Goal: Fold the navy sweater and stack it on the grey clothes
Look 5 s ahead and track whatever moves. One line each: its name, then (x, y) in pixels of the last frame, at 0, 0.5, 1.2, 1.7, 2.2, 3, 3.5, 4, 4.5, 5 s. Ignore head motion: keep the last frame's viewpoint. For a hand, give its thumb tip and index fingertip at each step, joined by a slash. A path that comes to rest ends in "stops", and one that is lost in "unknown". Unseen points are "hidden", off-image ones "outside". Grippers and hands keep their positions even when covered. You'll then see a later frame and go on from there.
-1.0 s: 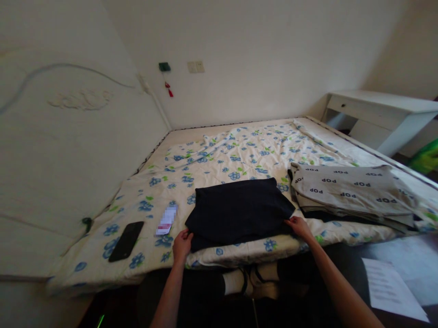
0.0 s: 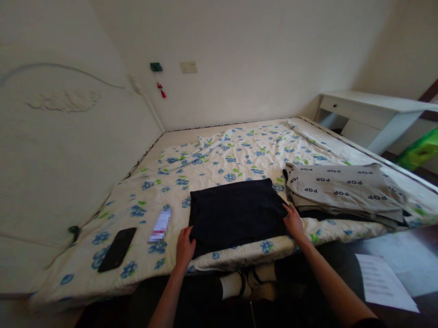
left hand: (192, 237)/(195, 228) (183, 233)/(187, 229) (194, 218)/(193, 214) (208, 200)/(202, 194) stops
right hand: (286, 219)/(282, 205) (284, 215)/(278, 211) (279, 206)/(279, 199) (258, 210)/(259, 200) (209, 199)/(210, 191) (263, 187)/(268, 182) (263, 181)/(266, 178) (262, 178)/(262, 175) (221, 194)/(223, 187) (257, 187)/(260, 182)

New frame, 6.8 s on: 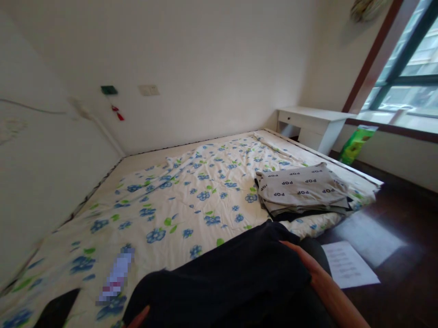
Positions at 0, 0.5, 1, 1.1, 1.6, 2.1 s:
navy sweater: (222, 278) (294, 155) (302, 184) stops

